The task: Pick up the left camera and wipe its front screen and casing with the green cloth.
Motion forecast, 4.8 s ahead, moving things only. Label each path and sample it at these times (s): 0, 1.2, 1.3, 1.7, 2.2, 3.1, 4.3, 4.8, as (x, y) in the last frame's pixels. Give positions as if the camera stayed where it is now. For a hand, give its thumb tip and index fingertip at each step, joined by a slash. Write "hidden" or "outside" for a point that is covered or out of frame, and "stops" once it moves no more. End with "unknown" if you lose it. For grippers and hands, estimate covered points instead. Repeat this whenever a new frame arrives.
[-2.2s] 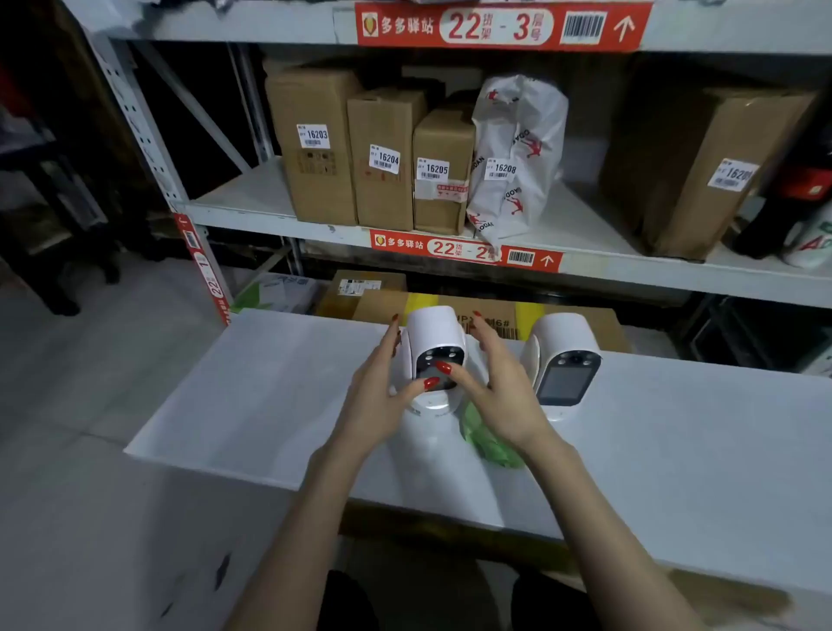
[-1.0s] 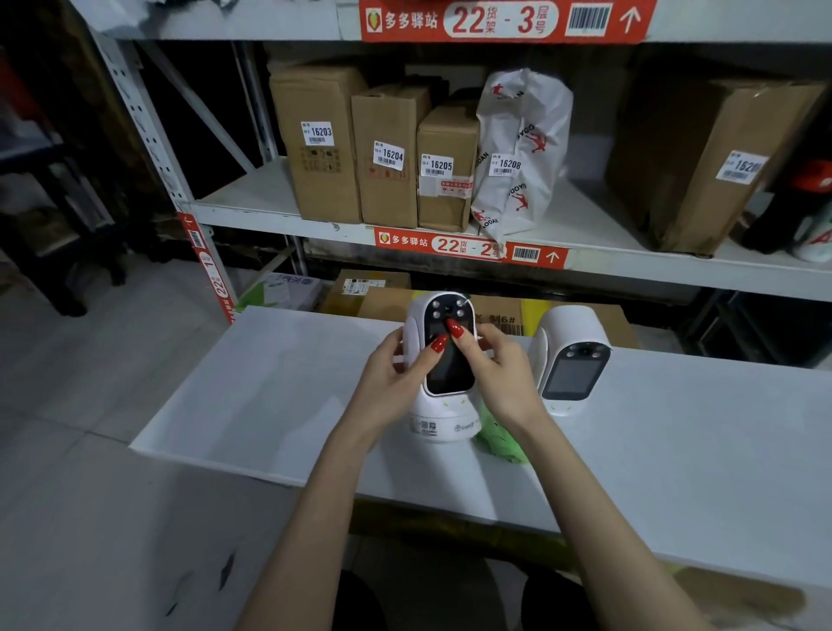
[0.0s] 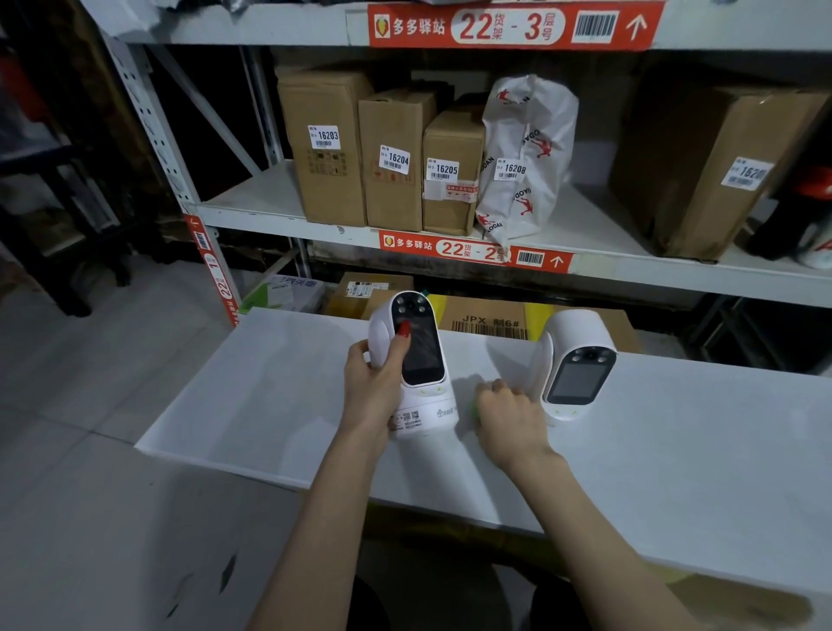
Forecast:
white camera with black screen: (413, 362) (450, 377) (450, 375) (448, 378) (445, 372) (447, 372) (447, 376) (440, 371)
green cloth: hidden (480, 317) (469, 318) (477, 312) (466, 313) (472, 331) (486, 330) (475, 343)
left hand: (401, 329)/(385, 336) (454, 332)/(437, 330) (455, 334)/(438, 332) (452, 336)/(436, 332) (441, 330)/(430, 331) (440, 329)/(432, 335) (443, 335)/(431, 341) (434, 326)/(429, 343)
right hand: (493, 413)/(487, 388) (484, 330)/(478, 313) (473, 331)/(463, 310) (480, 326)/(473, 306) (472, 332)/(467, 314) (470, 338)/(461, 325) (484, 334)/(476, 324) (473, 347)/(463, 338)

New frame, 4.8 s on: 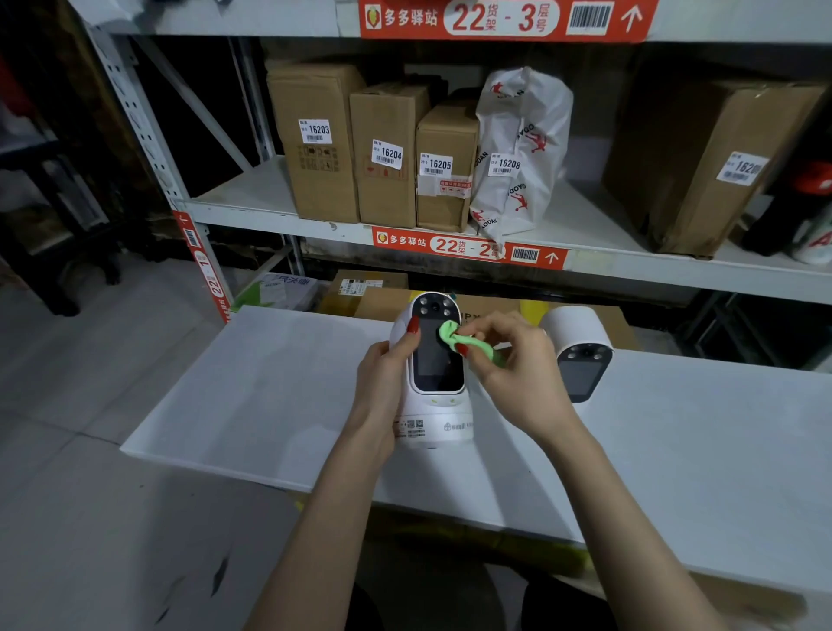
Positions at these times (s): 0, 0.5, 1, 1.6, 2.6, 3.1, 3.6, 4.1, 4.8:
white camera with black screen: (433, 370) (433, 370) (431, 369) (430, 368) (426, 367) (419, 362) (421, 364) (419, 362) (415, 359)
green cloth: (468, 341) (450, 353) (441, 366) (450, 349) (461, 355) (449, 369) (443, 369) (449, 373) (455, 369)
left hand: (426, 323)/(422, 341) (426, 327)/(426, 343) (421, 326)/(420, 347) (417, 320)/(425, 350) (412, 321)/(406, 341) (402, 320)/(391, 335) (414, 321)/(397, 333) (407, 322)/(389, 332) (396, 317)/(386, 332)
right hand: (466, 344)/(457, 335) (449, 356)/(436, 346) (438, 370)/(423, 359) (447, 352)/(439, 344) (457, 362)/(451, 352) (446, 374)/(438, 365) (439, 372)/(426, 361) (447, 377)/(433, 366) (452, 373)/(442, 365)

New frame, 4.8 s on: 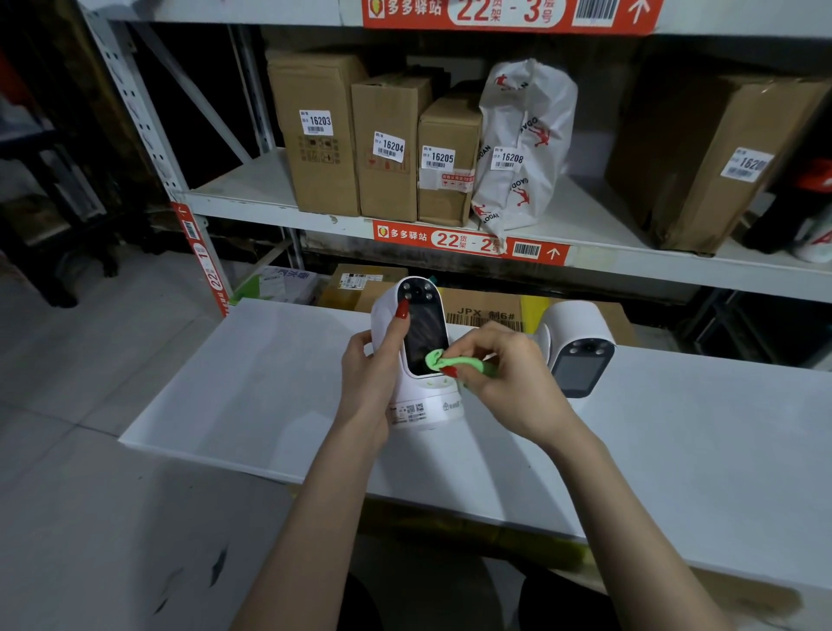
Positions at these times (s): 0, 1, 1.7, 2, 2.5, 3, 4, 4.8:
white camera with black screen: (416, 353) (406, 345) (390, 343) (381, 347) (374, 349) (375, 350) (392, 344) (414, 349)
green cloth: (456, 363) (446, 367) (436, 371) (432, 369) (436, 365) (437, 359) (463, 345) (461, 334)
left hand: (398, 310)/(387, 325) (393, 309)/(373, 318) (371, 305)/(360, 331) (365, 311)/(361, 339) (354, 309)/(362, 341) (354, 315)/(363, 341) (360, 306)/(375, 327) (383, 306)/(420, 312)
right hand: (453, 367)/(443, 359) (441, 370)/(430, 362) (423, 375)/(419, 368) (424, 372)/(414, 362) (426, 365)/(416, 355) (429, 359)/(419, 349) (457, 346)/(450, 337) (455, 337)/(445, 324)

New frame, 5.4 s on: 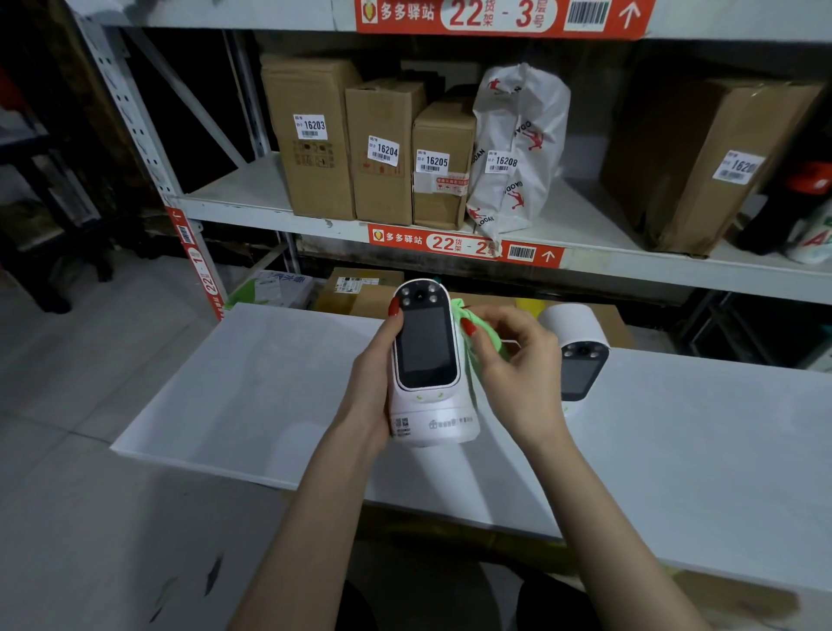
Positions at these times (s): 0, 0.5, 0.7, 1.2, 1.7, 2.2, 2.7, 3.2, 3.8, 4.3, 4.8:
white camera with black screen: (430, 362) (437, 376) (435, 379) (438, 391) (435, 386) (432, 375) (427, 365) stops
green cloth: (477, 325) (492, 317) (495, 322) (496, 319) (492, 324) (490, 346) (481, 338) (480, 329) (473, 338) (470, 340) (479, 342)
left hand: (407, 314)/(434, 327) (423, 325)/(451, 338) (422, 324)/(449, 338) (431, 330)/(459, 353) (422, 324)/(449, 348) (406, 317)/(438, 335) (396, 312)/(427, 326) (403, 318)/(434, 334) (399, 315)/(432, 334) (392, 315)/(426, 335) (398, 316)/(432, 337)
right hand: (471, 324)/(464, 312) (485, 315)/(476, 299) (486, 323)/(475, 305) (492, 316)/(476, 298) (495, 325)/(478, 305) (489, 330)/(476, 316) (484, 332)/(472, 318) (481, 328)/(468, 309) (461, 334)/(454, 318) (458, 337)/(452, 318) (470, 330)/(462, 312)

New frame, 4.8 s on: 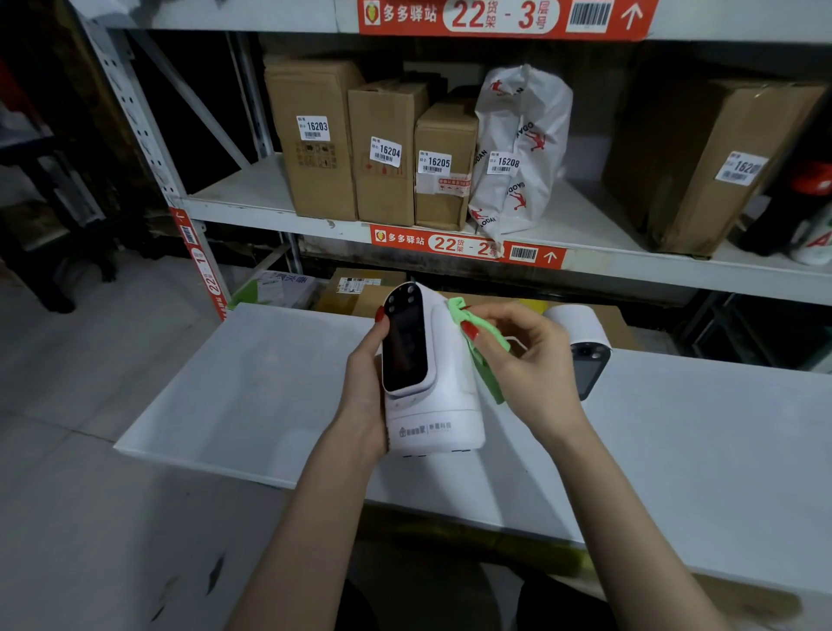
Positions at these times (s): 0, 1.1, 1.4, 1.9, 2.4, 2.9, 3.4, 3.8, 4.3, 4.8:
white camera with black screen: (430, 368) (410, 362) (421, 364) (426, 368) (423, 371) (410, 368) (401, 366) (399, 364) (401, 362) (411, 362)
green cloth: (481, 342) (475, 367) (477, 355) (476, 349) (464, 343) (452, 361) (451, 366) (453, 361) (463, 363) (469, 361)
left hand: (400, 316)/(434, 337) (368, 313)/(410, 325) (383, 314)/(424, 330) (392, 316)/(426, 334) (395, 319)/(430, 342) (374, 321)/(409, 336) (359, 319)/(397, 332) (356, 320)/(395, 329) (356, 318)/(398, 324) (363, 317)/(405, 328)
right hand: (471, 330)/(464, 312) (459, 343)/(450, 337) (468, 338)/(458, 320) (466, 335)/(459, 315) (452, 341)/(444, 321) (439, 366)/(429, 353) (440, 370)/(426, 359) (440, 363)/(430, 351) (445, 356)/(439, 348) (454, 337)/(449, 330)

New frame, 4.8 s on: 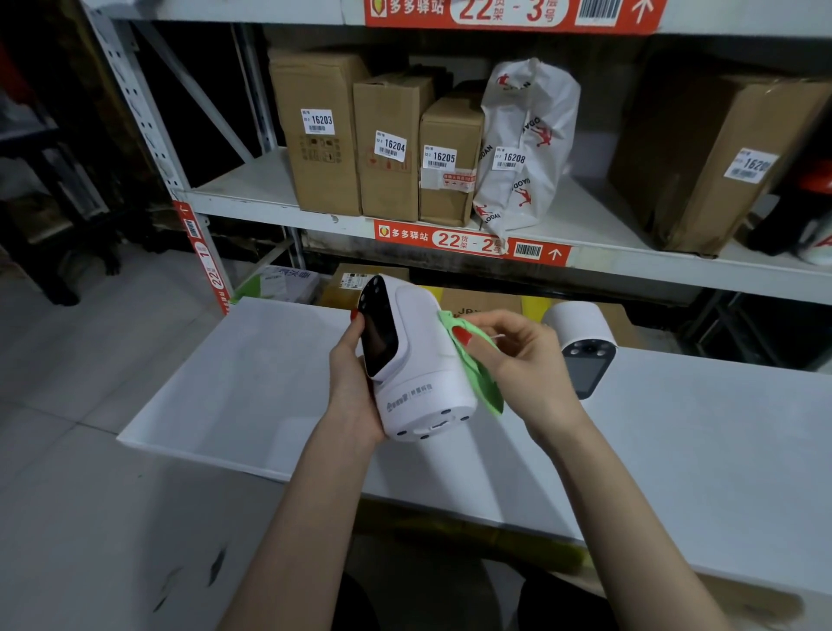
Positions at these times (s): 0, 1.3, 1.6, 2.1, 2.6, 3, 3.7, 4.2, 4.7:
white camera with black screen: (415, 358) (373, 349) (366, 348) (373, 348) (379, 346) (386, 346) (384, 342) (396, 343) (397, 340)
green cloth: (473, 356) (445, 354) (433, 361) (446, 351) (456, 343) (471, 364) (477, 395) (459, 420) (452, 411)
left hand: (367, 311)/(409, 323) (326, 308)/(367, 310) (326, 308)/(361, 313) (325, 306)/(367, 307) (330, 304)/(372, 305) (336, 303)/(378, 304) (329, 303)/(375, 305) (338, 301)/(387, 302) (337, 299)/(392, 301)
right hand: (459, 332)/(453, 325) (428, 354)/(418, 342) (412, 362)/(401, 349) (429, 352)/(419, 339) (440, 344)/(433, 328) (448, 340)/(442, 335) (452, 361)/(445, 364) (447, 355)/(428, 382) (417, 348)/(407, 365)

